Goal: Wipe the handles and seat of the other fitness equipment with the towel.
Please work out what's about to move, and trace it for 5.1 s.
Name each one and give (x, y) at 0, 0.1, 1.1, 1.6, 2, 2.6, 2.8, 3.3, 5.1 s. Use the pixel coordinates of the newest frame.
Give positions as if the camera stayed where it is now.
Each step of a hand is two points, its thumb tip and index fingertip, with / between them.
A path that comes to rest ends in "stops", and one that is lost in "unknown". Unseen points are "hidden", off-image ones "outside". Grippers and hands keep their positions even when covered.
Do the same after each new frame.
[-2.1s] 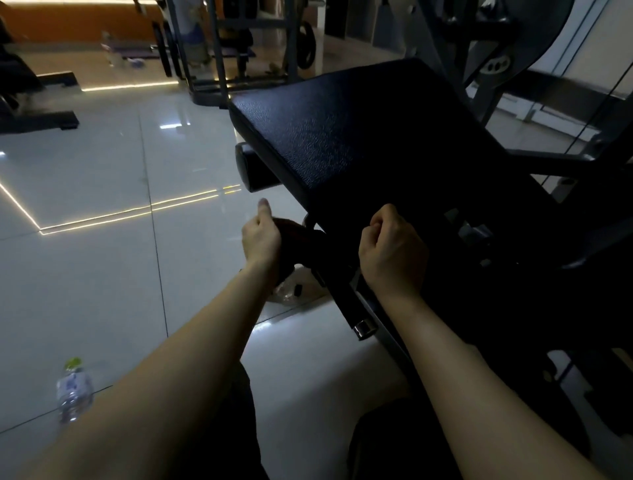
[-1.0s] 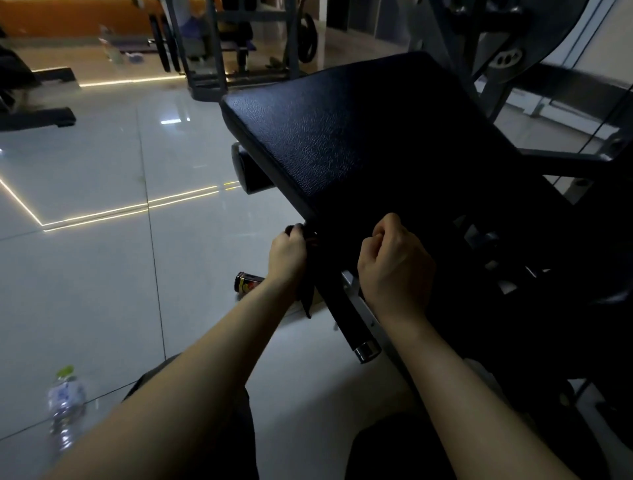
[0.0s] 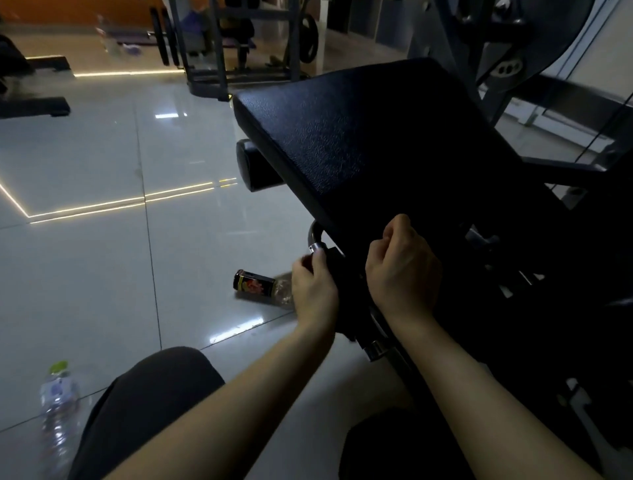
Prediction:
dark red towel: (342, 292) (343, 287) (339, 289) (357, 331) (363, 326) (383, 354) (382, 364) (363, 405) hidden
left hand: (316, 247)/(325, 258) (310, 234)/(320, 244) (336, 248)/(325, 254) (368, 301)/(361, 304) (369, 293)/(364, 301) (389, 313)/(385, 320) (393, 326)/(386, 325) (376, 370)/(367, 377) (302, 255)/(313, 270)
right hand: (385, 237)/(386, 238) (386, 238)/(387, 239) (385, 237)/(387, 237) (387, 238)/(387, 237) (384, 235)/(386, 235) (386, 239)/(387, 238) (391, 244)/(386, 242) (387, 256)/(382, 251) unknown

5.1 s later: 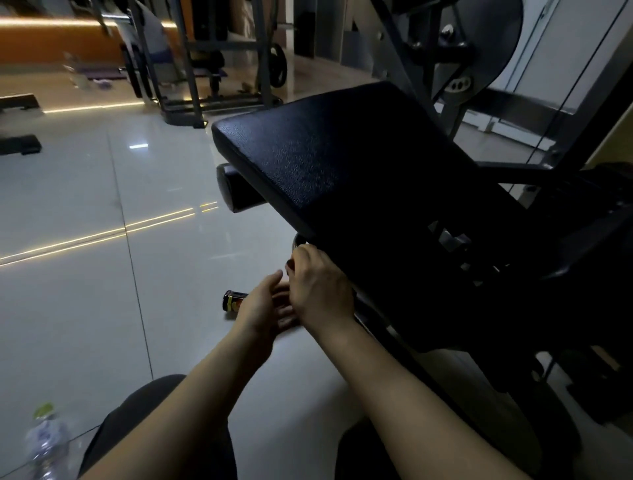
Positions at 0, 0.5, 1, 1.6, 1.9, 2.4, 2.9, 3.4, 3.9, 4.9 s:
dark red towel: hidden (319, 332) (270, 275) (299, 239) (292, 231) (302, 257) (327, 181) (491, 63) (491, 136) (500, 169)
left hand: (288, 267)/(299, 281) (305, 262)/(309, 271) (276, 272)/(288, 276) (291, 224)/(300, 237) (290, 234)/(298, 237) (300, 241)/(302, 251) (330, 178)/(337, 172) (447, 31)/(448, 43) (487, 118)/(483, 119) (466, 155)/(451, 152)

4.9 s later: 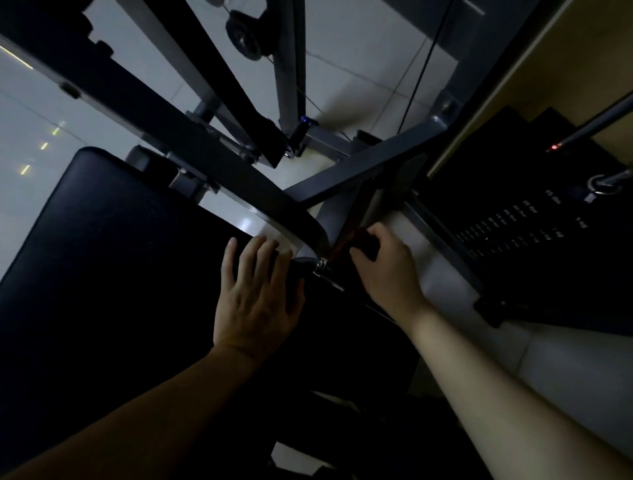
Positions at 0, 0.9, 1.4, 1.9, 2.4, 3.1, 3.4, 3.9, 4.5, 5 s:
dark red towel: (358, 247) (337, 260) (329, 266) (371, 279) (346, 272) (336, 268) (340, 269) (321, 267) (317, 264) (314, 267)
right hand: (354, 248)/(361, 244) (321, 250)/(327, 267) (314, 260)/(313, 264) (367, 262)/(353, 267) (322, 263)/(337, 278) (328, 277)/(322, 268) (329, 246)/(349, 264) (292, 254)/(297, 264) (302, 266)/(305, 267) (300, 242)/(319, 259)

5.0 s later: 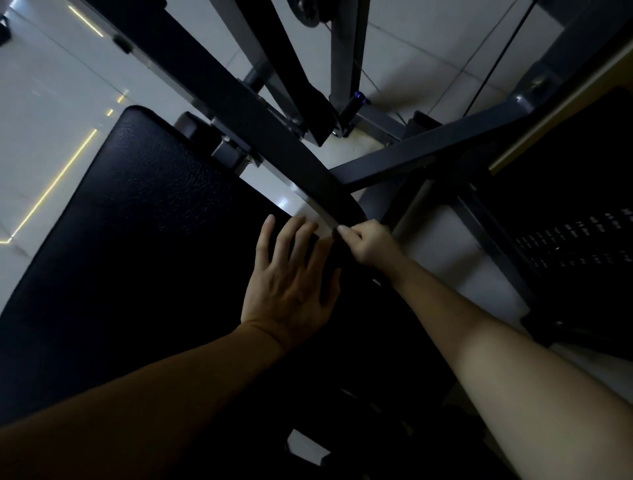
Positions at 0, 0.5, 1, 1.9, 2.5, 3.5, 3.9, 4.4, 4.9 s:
dark red towel: (351, 257) (384, 270) (388, 271) (434, 294) (398, 288) (398, 278) (457, 312) (421, 293) (465, 320)
left hand: (334, 265)/(317, 235) (356, 222)/(336, 232) (353, 225)/(338, 233) (350, 225)/(334, 235) stops
right hand: (340, 228)/(358, 250) (366, 266)/(370, 274) (370, 265)/(371, 274) (419, 272)/(414, 286) (386, 258)/(386, 280) (388, 269)/(396, 286) (441, 289)/(443, 309) (402, 284)/(401, 296) (445, 285)/(443, 300)

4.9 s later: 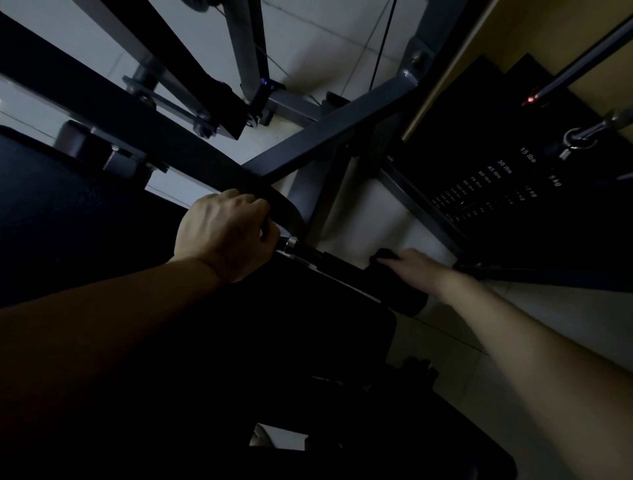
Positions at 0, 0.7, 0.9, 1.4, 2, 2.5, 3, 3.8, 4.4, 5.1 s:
dark red towel: (396, 282) (349, 244) (332, 257) (341, 242) (383, 278) (410, 309) (412, 308) (398, 292) (401, 290) (321, 231)
right hand: (375, 255)/(375, 269) (351, 207)/(346, 219) (297, 235)/(305, 256) (337, 226)/(343, 238) (370, 263)/(375, 277) (395, 291)/(395, 309) (403, 289)/(396, 305) (407, 326)/(401, 301) (401, 297)/(409, 294) (303, 220)/(312, 227)

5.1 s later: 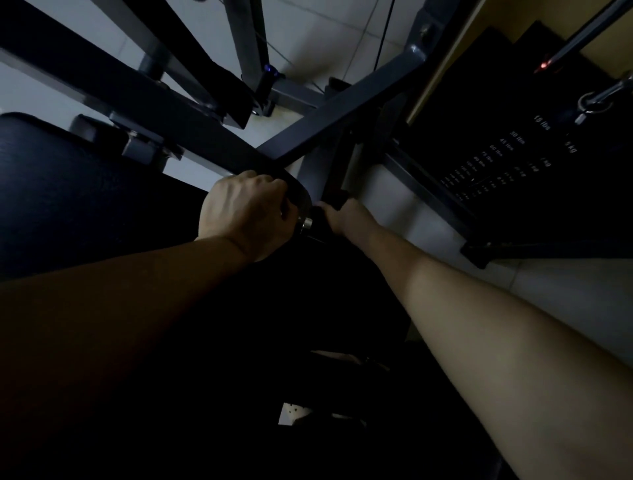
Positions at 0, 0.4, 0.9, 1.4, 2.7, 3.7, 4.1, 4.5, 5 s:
dark red towel: (334, 213) (325, 219) (333, 215) (309, 198) (381, 243) hidden hidden hidden hidden
left hand: (290, 197)/(276, 210) (290, 196)/(278, 210) (291, 197)/(278, 209) (293, 196)/(278, 208) (296, 209)/(282, 205) unknown
right hand: (317, 203)/(325, 210) (323, 236)/(323, 224) (335, 230)/(331, 226) (308, 209)/(315, 213) (365, 259)/(378, 269) unknown

